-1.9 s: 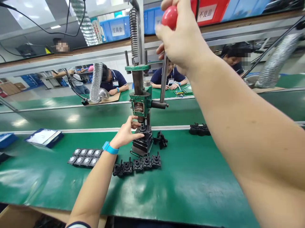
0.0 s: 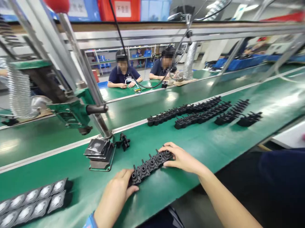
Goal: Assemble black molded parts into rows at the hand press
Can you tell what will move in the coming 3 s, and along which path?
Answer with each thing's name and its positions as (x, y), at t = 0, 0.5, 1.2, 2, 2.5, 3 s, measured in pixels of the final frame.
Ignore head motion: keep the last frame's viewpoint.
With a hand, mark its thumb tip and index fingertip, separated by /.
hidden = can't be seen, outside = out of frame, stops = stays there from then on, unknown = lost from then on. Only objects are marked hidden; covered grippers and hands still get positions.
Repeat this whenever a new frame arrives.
black molded pump assembly: (167, 155) (214, 128) (217, 124) hidden hidden hidden
row of black pump assemblies: (148, 167) (199, 137) (202, 133) hidden hidden hidden
row of black housings with white impellers: (26, 213) (26, 213) (26, 213) (26, 213) (26, 213) (49, 216)
left hand: (134, 183)/(135, 170) (190, 151)/(188, 137) (200, 163)/(194, 143) (122, 222)/(126, 202) outside outside/(15, 224)
right hand: (165, 163)/(159, 151) (209, 137)/(211, 123) (215, 146)/(213, 143) unknown

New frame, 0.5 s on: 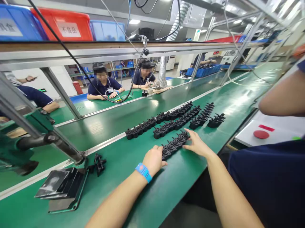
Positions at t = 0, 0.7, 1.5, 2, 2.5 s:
left hand: (166, 164)/(164, 147) (177, 175)/(170, 153) outside outside outside
right hand: (183, 144)/(183, 129) (188, 153)/(187, 150) unknown

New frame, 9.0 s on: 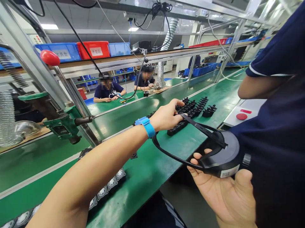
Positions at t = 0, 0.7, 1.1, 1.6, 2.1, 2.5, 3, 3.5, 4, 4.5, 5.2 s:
row of black housings with white impellers: (102, 191) hidden hidden (97, 192) (97, 199) stops
black head strap device: (195, 144) (169, 144) (164, 144) stops
black molded cover with nozzle: (134, 156) (134, 156) (134, 156) (134, 156) (131, 159) (119, 173) (121, 174) stops
black molded cover with nozzle: hidden hidden hidden (112, 153) (112, 153) (112, 153) (112, 153) (112, 153) (110, 163) (109, 183) (115, 183)
left hand: (186, 114)/(184, 106) (163, 129)/(167, 122) (162, 135)/(164, 131) (96, 188)/(93, 177) (121, 179)/(114, 158) (120, 181)/(111, 156) (120, 181)/(111, 158) (122, 181)/(118, 167) (110, 190)/(104, 166) (111, 190)/(99, 164) (113, 191)/(110, 179)
right hand: (246, 166)/(208, 150) (187, 156)/(182, 157) (178, 158)/(186, 152) (137, 155)/(134, 150) (132, 158)/(131, 156) (120, 170)/(119, 168) (119, 172)/(120, 171) (118, 154)/(117, 148) (112, 161)/(112, 159) (109, 181)/(109, 181) (109, 155)/(111, 156)

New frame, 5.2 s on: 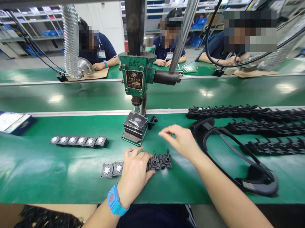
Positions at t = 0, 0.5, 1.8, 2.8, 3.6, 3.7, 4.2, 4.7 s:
black molded cover with nozzle: (151, 125) (158, 132) (141, 164) stops
black molded cover with nozzle: (154, 119) (154, 119) (154, 119) (154, 119) (143, 150) (130, 158) (124, 168) (125, 169)
left hand: (151, 169)/(152, 158) (147, 172)/(147, 148) (141, 170)/(142, 157) (142, 172)/(142, 155) (127, 172)/(128, 151) (126, 173)/(125, 146) (127, 174)/(126, 149) (129, 175)/(128, 159)
right hand: (160, 134)/(160, 135) (158, 128)/(159, 132) (142, 164)/(142, 161) (158, 122)/(160, 117) (148, 150)/(147, 147) (138, 159)/(134, 158) (131, 165)/(123, 166) (129, 168)/(122, 167)

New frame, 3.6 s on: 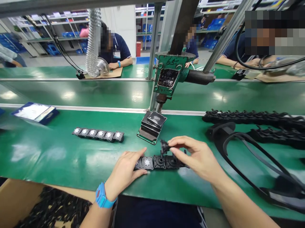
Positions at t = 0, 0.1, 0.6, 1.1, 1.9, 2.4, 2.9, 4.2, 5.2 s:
black molded cover with nozzle: (165, 148) (153, 154) (144, 163) (144, 164) hidden hidden (147, 161) stops
black molded cover with nozzle: hidden hidden hidden hidden hidden hidden (75, 224) (134, 161) (136, 160)
left hand: (144, 169)/(147, 147) (143, 169)/(144, 142) (143, 170)/(145, 146) (146, 171)/(146, 155) (80, 196)/(78, 199) (109, 204)/(106, 201) (68, 223)/(72, 212) (130, 169)/(131, 153) (131, 166)/(132, 155)
right hand: (172, 147)/(169, 145) (162, 155)/(157, 154) (151, 162)/(143, 161) (148, 164)/(142, 162) unknown

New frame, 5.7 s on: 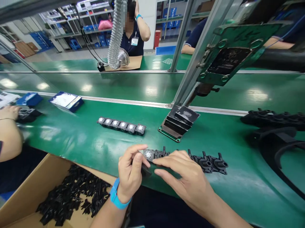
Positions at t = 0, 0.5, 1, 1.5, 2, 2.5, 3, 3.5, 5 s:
black molded cover with nozzle: (145, 169) (150, 187) (146, 154) (147, 153) (147, 154) (148, 154) (148, 155) (148, 155) (149, 157)
left hand: (139, 154)/(144, 146) (135, 181)/(138, 153) (149, 160)/(140, 134) (148, 160)/(144, 138) (148, 162)/(142, 136) (148, 162)/(143, 137) (148, 162)/(144, 137) (148, 162)/(144, 137) (149, 164)/(150, 150)
right hand: (158, 167)/(153, 162) (154, 180)/(150, 173) (148, 151)/(149, 152) (147, 153)/(150, 152) (147, 153)/(149, 151) (147, 154)/(150, 154) (149, 156)/(152, 155) (149, 155)/(151, 154) (178, 161)/(177, 150)

